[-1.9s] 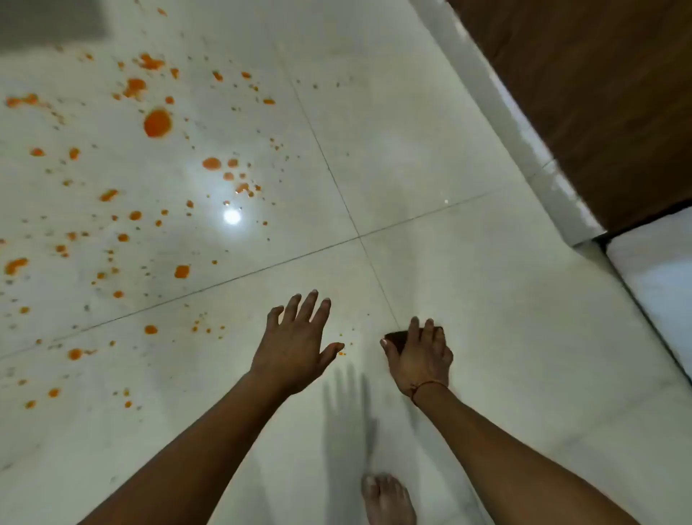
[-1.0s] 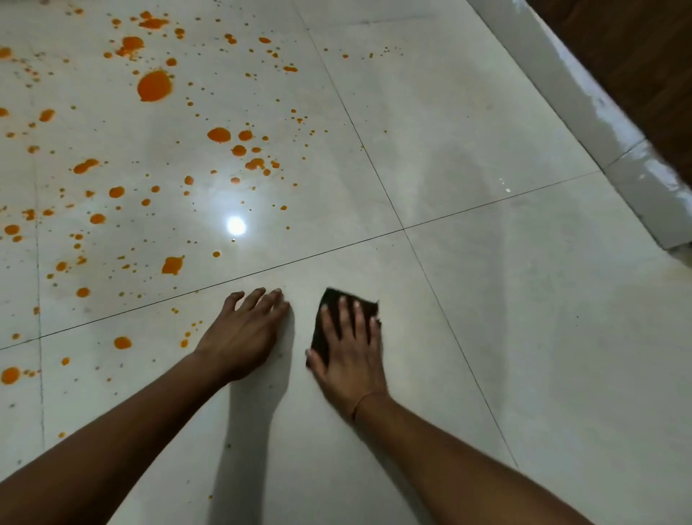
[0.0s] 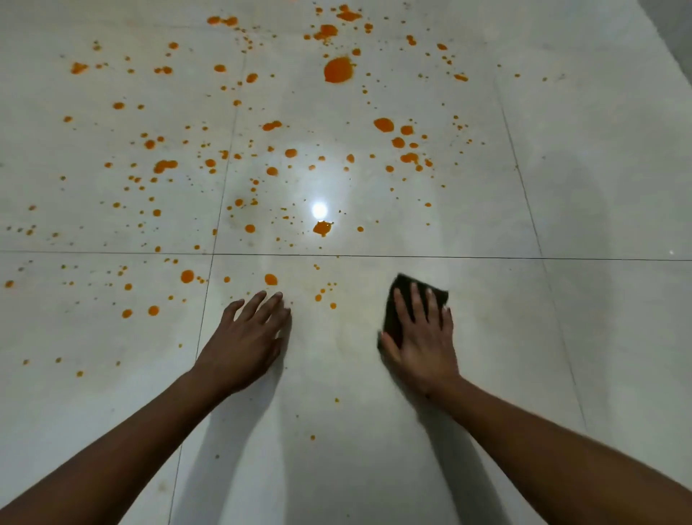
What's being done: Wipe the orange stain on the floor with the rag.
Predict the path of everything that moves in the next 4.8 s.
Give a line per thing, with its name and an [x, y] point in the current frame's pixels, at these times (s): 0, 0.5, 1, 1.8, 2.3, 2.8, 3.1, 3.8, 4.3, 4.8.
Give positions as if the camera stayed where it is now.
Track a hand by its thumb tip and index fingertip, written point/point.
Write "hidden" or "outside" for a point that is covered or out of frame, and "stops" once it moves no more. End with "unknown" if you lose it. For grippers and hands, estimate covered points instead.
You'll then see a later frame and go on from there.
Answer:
dark rag: [413, 311] [321, 300] [266, 397] [185, 452] [219, 407] [166, 357] [152, 388] [90, 414] [56, 365] outside
left hand: [274, 343]/[272, 322] [225, 360]/[223, 340] [166, 383]/[169, 360] [62, 496]/[60, 467] [65, 493]/[62, 467] [29, 494]/[19, 471] [38, 479]/[20, 459] [24, 497]/outside outside outside
right hand: [382, 334]/[398, 292] [294, 326]/[310, 282] [251, 447]/[241, 388] [188, 516]/[157, 460] [215, 455]/[192, 402] [139, 404]/[149, 346] [148, 432]/[125, 385] [98, 462]/[64, 423] [47, 411]/[38, 364] outside

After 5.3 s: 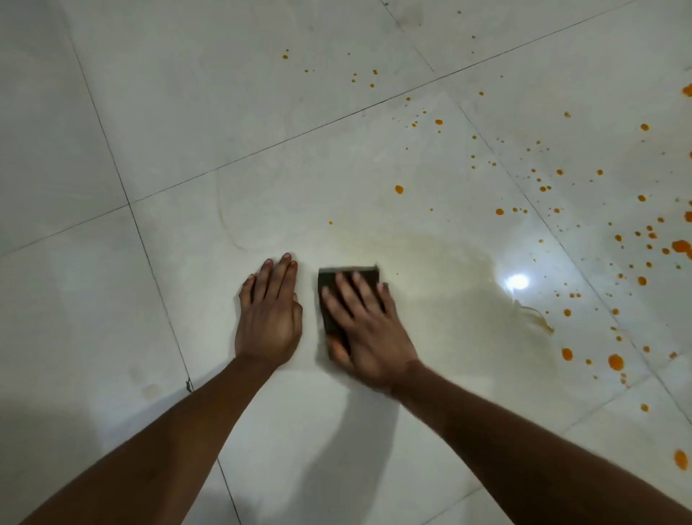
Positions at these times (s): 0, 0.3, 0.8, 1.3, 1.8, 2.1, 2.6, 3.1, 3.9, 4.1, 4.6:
dark rag: [349, 304] [449, 254] [423, 175] [360, 220] [374, 216] [364, 142] [359, 115] [328, 55] [326, 66] [395, 86] [467, 87]
left hand: [289, 300]/[290, 267] [308, 286]/[297, 260] [344, 277]/[313, 228] [342, 284]/[297, 226] [279, 203]/[279, 171] [311, 140]/[304, 111] [294, 128]/[294, 113] [273, 101]/[263, 85] [261, 93]/[250, 82] [327, 91]/[323, 73] [410, 97]/[395, 68]
right hand: [334, 338]/[333, 290] [415, 269]/[436, 233] [403, 202]/[405, 164] [354, 255]/[337, 214] [389, 251]/[359, 220] [370, 174]/[347, 146] [349, 133]/[349, 105] [305, 71]/[318, 50] [307, 86]/[311, 58] [390, 112]/[382, 77] [440, 107]/[451, 82]

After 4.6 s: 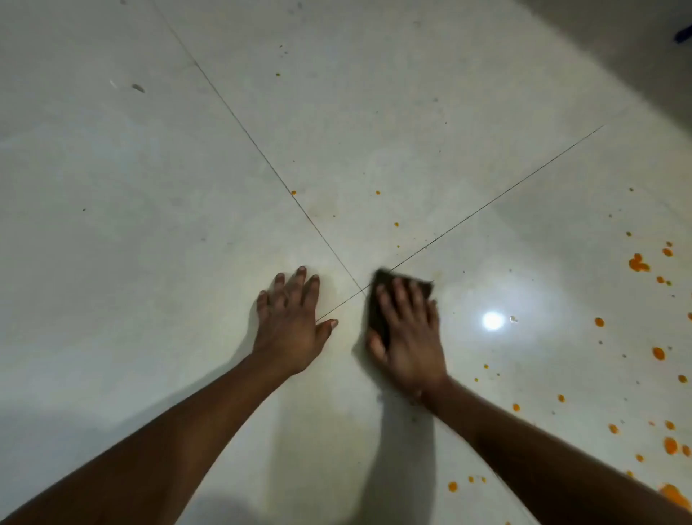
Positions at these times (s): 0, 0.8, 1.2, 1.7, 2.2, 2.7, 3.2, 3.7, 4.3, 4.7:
dark rag: [399, 305] [406, 227] [350, 197] [291, 200] [406, 271] [596, 306] [618, 330] [622, 381] [523, 389] [489, 405]
left hand: [332, 319]/[312, 276] [335, 256]/[319, 208] [315, 248]/[304, 175] [269, 257]/[257, 180] [350, 267]/[358, 190] [462, 331]/[512, 269] [502, 314]/[570, 274] [516, 330]/[591, 297] [526, 344]/[608, 334] [542, 341]/[591, 336]
right hand: [369, 339]/[380, 292] [383, 245]/[389, 210] [335, 215]/[339, 187] [286, 223]/[277, 188] [391, 298]/[390, 256] [566, 302]/[589, 283] [584, 323]/[613, 306] [592, 376]/[624, 358] [485, 380]/[529, 362] [450, 401]/[497, 381]

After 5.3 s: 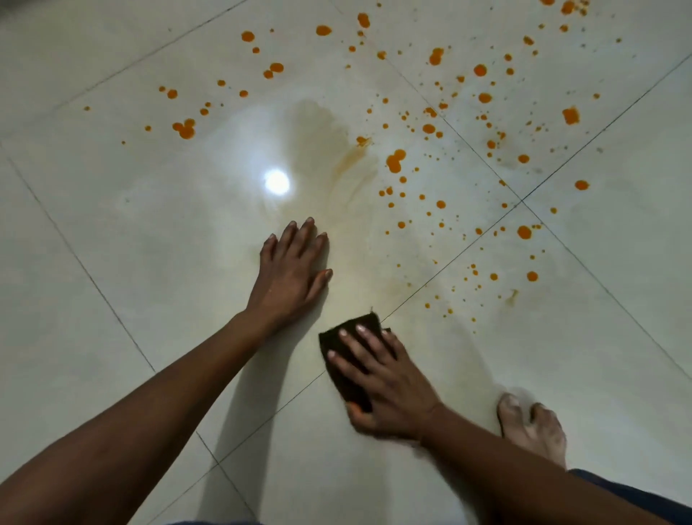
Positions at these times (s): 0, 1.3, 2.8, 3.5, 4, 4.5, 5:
dark rag: [354, 356] [415, 263] [347, 153] [487, 159] [580, 185] [558, 166] [496, 182]
left hand: [326, 269]/[320, 236] [356, 226]/[347, 198] [308, 217]/[300, 193] [327, 213]/[304, 189] [476, 263]/[486, 184] [497, 220]/[487, 143] [439, 194]/[412, 119]
right hand: [353, 404]/[333, 349] [393, 297]/[396, 246] [322, 180]/[330, 139] [458, 182]/[470, 146] [557, 209]/[557, 172] [536, 187]/[539, 149] [492, 219]/[479, 175]

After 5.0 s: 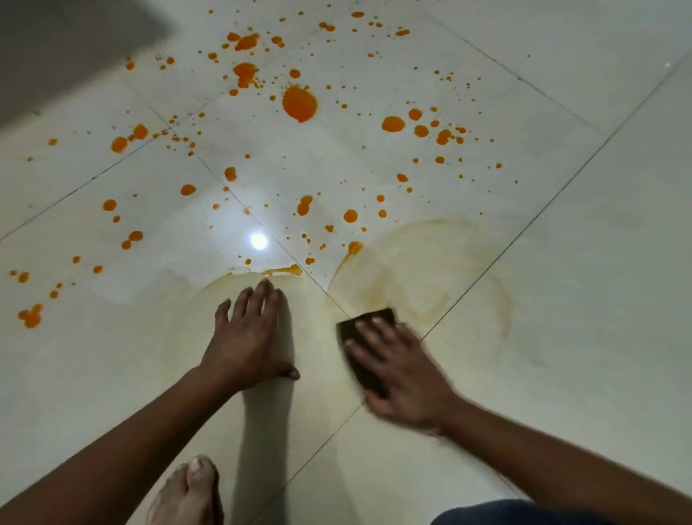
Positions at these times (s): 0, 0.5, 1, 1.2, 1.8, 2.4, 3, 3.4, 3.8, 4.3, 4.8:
dark rag: [370, 349] [383, 251] [257, 285] [292, 224] [258, 248] [315, 234] [393, 180] [407, 168] [372, 160] [271, 185] [226, 226]
left hand: [303, 371]/[275, 285] [303, 370]/[272, 285] [244, 371]/[201, 289] [244, 368]/[201, 288] [205, 352]/[203, 263] [269, 267]/[273, 191] [318, 240]/[328, 166] [321, 240]/[331, 170] [321, 238]/[323, 168] [225, 270]/[219, 214] [167, 330]/[148, 273]
right hand: [365, 395]/[351, 341] [355, 279]/[364, 237] [246, 324]/[238, 281] [270, 255]/[275, 217] [254, 279]/[246, 239] [289, 259]/[303, 218] [362, 191]/[391, 167] [376, 179]/[403, 154] [344, 176]/[366, 147] [253, 211]/[254, 174] [222, 259]/[206, 222]

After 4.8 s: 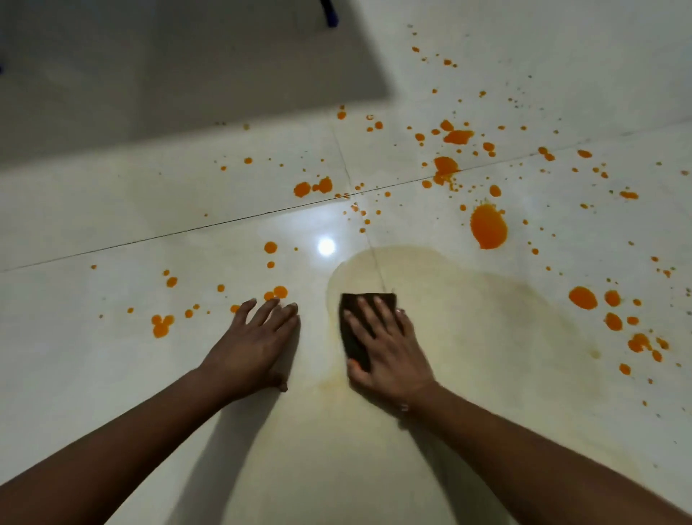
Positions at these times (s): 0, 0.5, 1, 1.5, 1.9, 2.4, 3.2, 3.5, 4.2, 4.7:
dark rag: [369, 328] [315, 292] [230, 262] [163, 336] [140, 318] [87, 287] [176, 309] [278, 224] [298, 173] [338, 239]
left hand: [270, 411]/[275, 332] [208, 412]/[162, 335] [167, 421]/[95, 359] [142, 396]/[76, 330] [145, 393]/[78, 330] [142, 394]/[74, 330] [141, 367]/[92, 305] [243, 299]/[215, 220] [266, 290]/[223, 222] [265, 292]/[240, 213]
right hand: [352, 363]/[350, 312] [295, 319]/[296, 274] [207, 293]/[219, 253] [144, 378]/[137, 328] [128, 354]/[119, 308] [77, 320]/[69, 282] [189, 350]/[159, 316] [268, 253]/[264, 215] [276, 198]/[287, 166] [323, 268]/[319, 228]

